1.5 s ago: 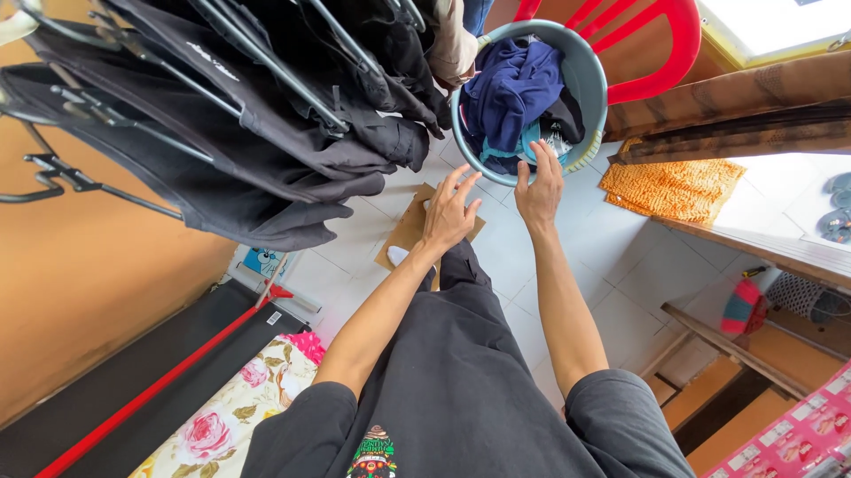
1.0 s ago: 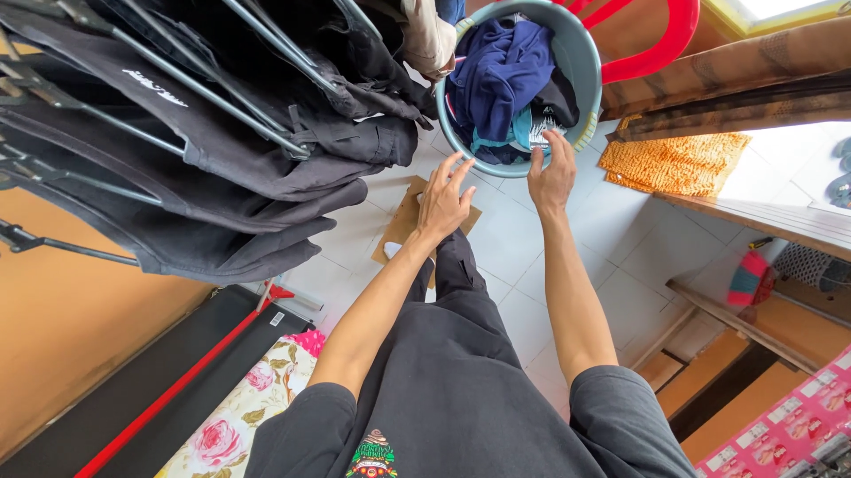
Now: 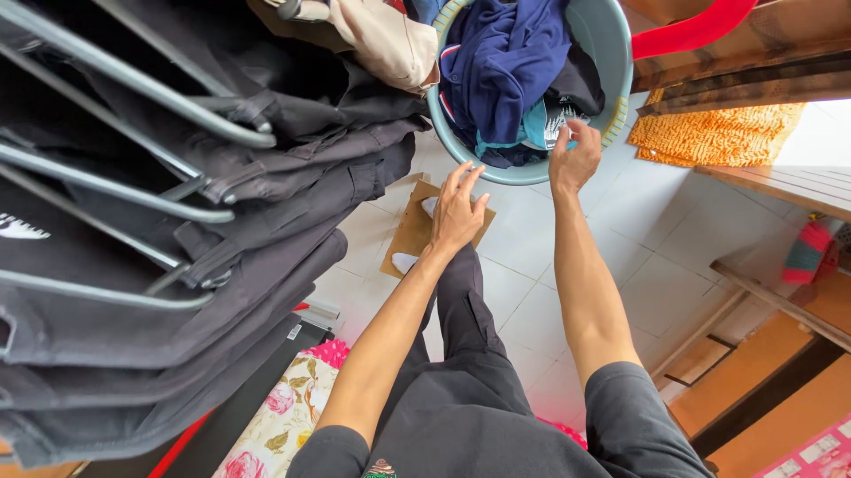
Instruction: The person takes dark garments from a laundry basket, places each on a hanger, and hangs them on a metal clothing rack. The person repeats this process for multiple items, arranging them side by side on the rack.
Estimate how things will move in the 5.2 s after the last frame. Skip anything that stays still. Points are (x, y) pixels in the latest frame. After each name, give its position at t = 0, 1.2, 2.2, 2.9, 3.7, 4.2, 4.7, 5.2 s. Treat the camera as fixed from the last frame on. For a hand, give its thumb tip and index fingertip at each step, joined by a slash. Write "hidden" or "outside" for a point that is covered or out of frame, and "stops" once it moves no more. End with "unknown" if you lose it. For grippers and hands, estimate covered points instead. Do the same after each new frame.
black garment: (580, 80) (565, 81) (486, 135) (427, 126) (455, 112) (378, 189) (401, 188) (378, 146)
left hand: (488, 196)/(485, 167) (474, 203)/(474, 181) (499, 170)/(484, 158) (458, 151)/(446, 126) (464, 110)/(453, 89) (456, 71)/(440, 63) (425, 81)/(391, 33) (404, 95)/(367, 47)
right hand: (563, 128)/(567, 122) (549, 110)/(547, 110) (511, 157)/(514, 152) (478, 110)/(483, 83) (496, 78)/(487, 83) (436, 120)/(426, 130) (436, 118)/(425, 128) (438, 113)/(434, 112)

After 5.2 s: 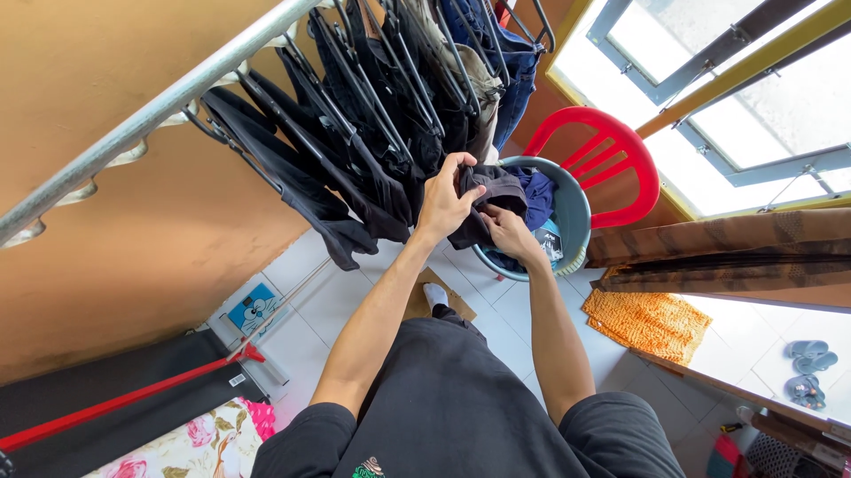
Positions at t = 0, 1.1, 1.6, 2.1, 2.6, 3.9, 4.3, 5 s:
black garment: (487, 199) (467, 197) (468, 180) (464, 181) (455, 174) (375, 218) (342, 237) (300, 259)
left hand: (483, 192)/(476, 164) (438, 178)/(431, 164) (414, 197)/(425, 206) (389, 201)/(407, 211) (384, 229)/(409, 207) (303, 264)/(315, 277) (275, 279)/(280, 296) (227, 283)/(234, 292)
right hand: (483, 214)/(476, 215) (514, 202)/(527, 202) (525, 155)/(528, 150) (532, 137)/(524, 122) (526, 126)/(501, 109) (434, 137)/(406, 142) (402, 157)/(370, 168) (372, 196)/(319, 205)

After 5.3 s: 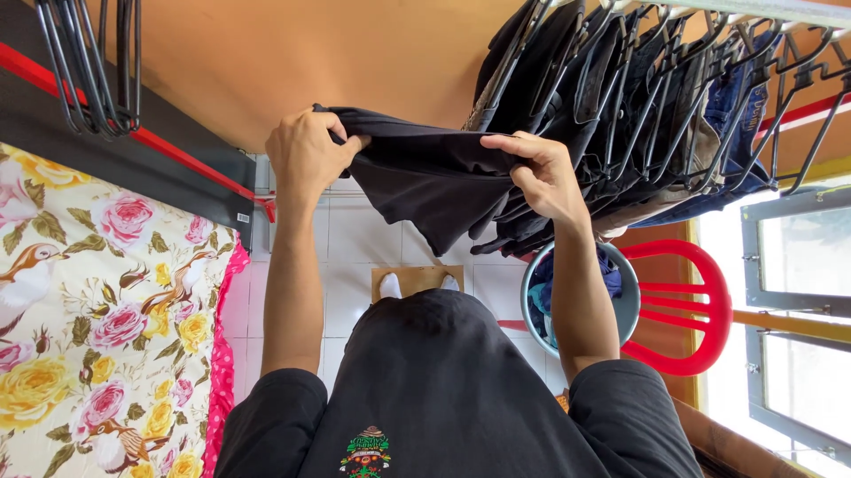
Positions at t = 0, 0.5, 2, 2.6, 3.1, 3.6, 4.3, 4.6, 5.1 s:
black garment: (428, 173) (402, 158) (375, 150) (351, 148) (383, 149) (407, 141) (404, 139) (403, 140) (400, 145)
left hand: (357, 142)/(342, 146) (308, 113)/(309, 123) (265, 120)/(272, 90) (243, 119)/(235, 70) (262, 122)/(265, 85) (306, 131)/(296, 92) (323, 134)/(295, 92) (325, 136)/(295, 95) (322, 139)/(286, 101)
right hand: (520, 174)/(485, 144) (498, 136)/(474, 122) (459, 112)/(453, 101) (439, 159)/(436, 151) (491, 97)/(483, 93) (519, 91)/(510, 82) (509, 94)/(497, 88) (502, 92)/(492, 83) (488, 91)/(477, 83)

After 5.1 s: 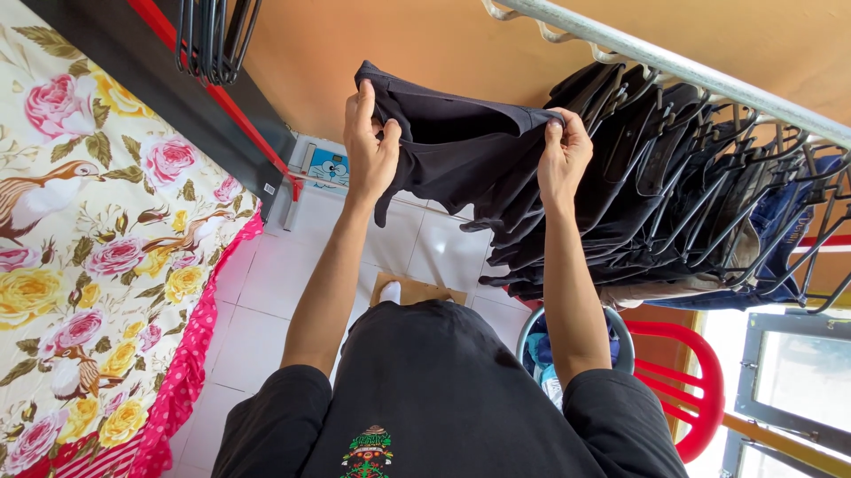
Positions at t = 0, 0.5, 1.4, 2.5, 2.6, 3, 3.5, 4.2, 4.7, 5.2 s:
black garment: (459, 149) (434, 148) (360, 167) (316, 198) (312, 199) (293, 209) (272, 222) (256, 228) (250, 229) (246, 231)
left hand: (389, 123)/(371, 79) (373, 127)/(347, 83) (342, 145)/(311, 104) (294, 180)/(257, 149) (289, 182)/(252, 151) (273, 196)/(235, 167) (250, 214)/(207, 187) (238, 225)/(194, 202) (236, 228)/(193, 206) (235, 232)/(192, 210)
right hand: (554, 122)/(546, 112) (525, 119)/(517, 111) (468, 134)/(462, 125) (378, 135)/(370, 127) (371, 135)/(362, 128) (336, 136)/(328, 129) (295, 137)/(291, 132) (261, 127)/(257, 122) (239, 106)/(234, 102) (224, 82)/(227, 68)

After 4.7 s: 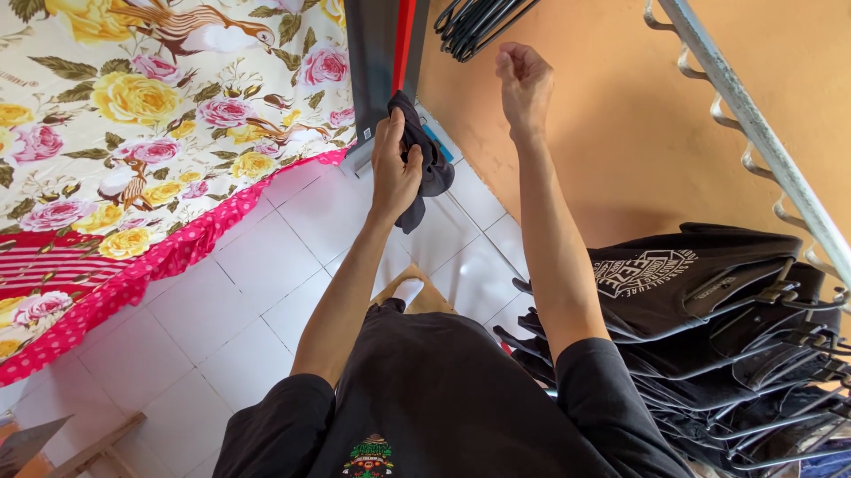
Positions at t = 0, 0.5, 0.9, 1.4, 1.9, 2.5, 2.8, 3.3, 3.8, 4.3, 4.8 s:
black garment: (425, 159) (423, 159) (422, 159) (423, 161) (425, 161) (428, 162) (431, 161) (432, 161) (435, 162) (441, 165) (446, 168)
black plastic hanger: hidden hidden hidden hidden hidden (534, 6) (538, 6) (531, 5) (535, 15) (542, 31) (545, 43)
left hand: (414, 149)/(402, 107) (411, 152)/(399, 109) (413, 153)/(397, 111) (414, 154)/(397, 111) (414, 155)/(401, 112) (418, 154)/(405, 112) (419, 154)/(407, 112) (421, 154)/(411, 112) (425, 153)/(417, 112) (432, 155)/(425, 112) (439, 157)/(432, 115)
right hand: (503, 57)/(499, 49) (502, 26)/(508, 15) (503, 11)/(505, 7) (505, 11)/(509, 1) (508, 14)/(511, 3) (509, 18)/(512, 5) (511, 17)/(513, 4) (510, 13)/(512, 1) (515, 27)/(513, 16) (520, 49)/(523, 34) (521, 62)/(524, 48)

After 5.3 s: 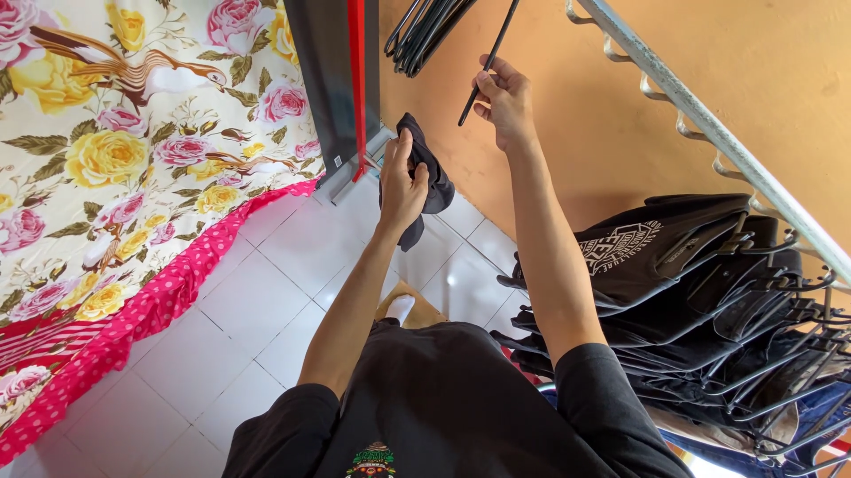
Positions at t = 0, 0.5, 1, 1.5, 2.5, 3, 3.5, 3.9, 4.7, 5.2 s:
black garment: (429, 177) (432, 180) (429, 181) (430, 182) (443, 170) (475, 163) (512, 160) (538, 161) (557, 175) (560, 177)
black plastic hanger: (492, 56) (487, 55) (487, 56) (478, 53) (499, 67) (532, 79) (576, 108) (607, 124) (636, 157) (643, 179)
left hand: (420, 167)/(410, 127) (424, 169)/(413, 129) (422, 169)/(410, 130) (423, 170)/(412, 132) (438, 160)/(433, 119) (469, 151)/(472, 111) (506, 146)/(518, 107) (537, 147)/(555, 109) (560, 139)/(593, 114) (569, 131)/(606, 113)
right hand: (483, 74)/(479, 59) (477, 76)/(474, 62) (477, 80)/(473, 67) (470, 71)/(466, 56) (494, 108)/(489, 91) (527, 129)/(522, 112) (572, 158)/(565, 141) (598, 179)/(595, 161) (620, 219)/(616, 199) (637, 248)/(632, 227)

